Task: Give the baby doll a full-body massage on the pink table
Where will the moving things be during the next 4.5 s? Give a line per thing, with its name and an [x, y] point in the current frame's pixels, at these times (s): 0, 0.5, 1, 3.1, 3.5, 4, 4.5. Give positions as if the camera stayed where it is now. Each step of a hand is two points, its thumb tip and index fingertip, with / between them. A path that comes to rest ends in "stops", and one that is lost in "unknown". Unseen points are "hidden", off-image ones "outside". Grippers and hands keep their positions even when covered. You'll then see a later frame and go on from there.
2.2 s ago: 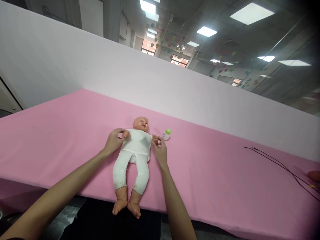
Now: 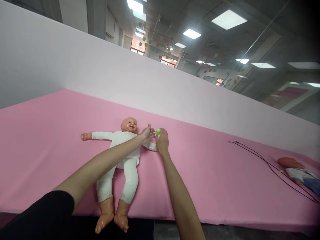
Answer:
left hand: [155, 123]/[158, 129] [156, 129]/[159, 130] [130, 127]/[144, 128] [97, 130]/[93, 130] [106, 147]/[109, 148] [116, 119]/[114, 121] [118, 123]/[117, 123]
right hand: [157, 135]/[157, 129] [144, 132]/[146, 124] [124, 136]/[129, 123] [157, 141]/[157, 145] [146, 153]/[145, 150] [146, 125]/[145, 127] [142, 129]/[142, 129]

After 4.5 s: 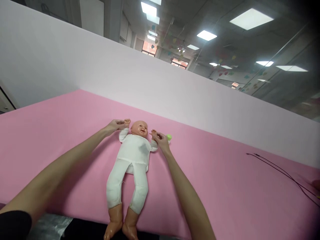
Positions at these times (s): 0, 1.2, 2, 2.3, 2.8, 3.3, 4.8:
left hand: [128, 126]/[127, 126] [119, 139]/[121, 136] [131, 124]/[125, 127] [128, 124]/[125, 127] [119, 147]/[121, 145] [131, 125]/[125, 128] [120, 139]/[122, 138]
right hand: [152, 134]/[152, 134] [153, 146]/[152, 144] unknown

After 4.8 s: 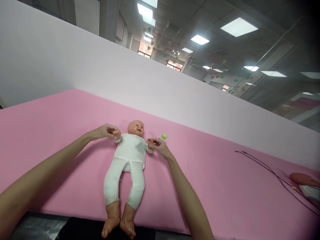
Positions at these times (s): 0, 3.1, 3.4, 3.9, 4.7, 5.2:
left hand: [118, 138]/[119, 137] [136, 150]/[143, 147] [136, 154]/[134, 143] [122, 158]/[120, 145] [124, 151]/[121, 140] [135, 150]/[132, 139]
right hand: [149, 146]/[147, 143] [136, 147]/[137, 135] [129, 155]/[130, 142] [137, 158]/[142, 148] [139, 150]/[144, 143] [131, 148]/[132, 139]

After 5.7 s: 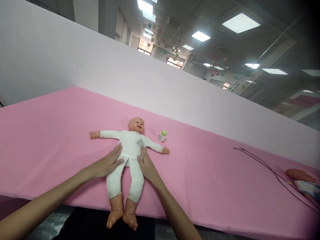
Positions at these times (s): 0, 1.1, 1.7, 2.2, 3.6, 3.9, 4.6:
left hand: [124, 158]/[124, 144] [111, 216]/[116, 200] [104, 217]/[115, 212] [121, 142]/[123, 141] [85, 201]/[89, 194] [96, 183]/[97, 177] [86, 201]/[88, 193]

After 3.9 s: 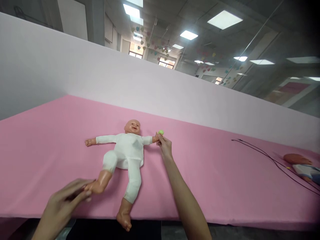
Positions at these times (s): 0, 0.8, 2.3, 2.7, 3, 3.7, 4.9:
left hand: [92, 192]/[94, 185] [84, 212]/[86, 203] [107, 172]/[108, 166] [92, 207]/[96, 198] [116, 148]/[116, 145] [91, 195]/[93, 188] [89, 209]/[95, 202]
right hand: [157, 135]/[155, 138] [159, 137]/[159, 142] [153, 133]/[151, 137] [158, 133]/[158, 137] [133, 145]/[132, 147] [157, 132]/[156, 135] [156, 156]/[156, 159]

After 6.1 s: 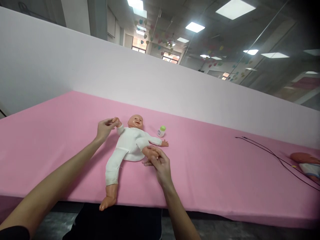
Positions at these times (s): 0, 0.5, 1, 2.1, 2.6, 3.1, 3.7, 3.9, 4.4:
left hand: [119, 123]/[117, 122] [108, 122]/[106, 122] [124, 132]/[123, 129] [124, 133]/[124, 131] [114, 124]/[111, 123] [118, 127]/[116, 126] [129, 137]/[129, 136] [122, 130]/[120, 128] [121, 128]/[119, 126]
right hand: [150, 154]/[149, 148] [149, 178]/[148, 166] [139, 152]/[139, 146] [141, 147]/[142, 142] [145, 182]/[146, 170] [144, 160]/[145, 151] [135, 147]/[136, 142] [138, 154]/[140, 147] [142, 163]/[143, 154]

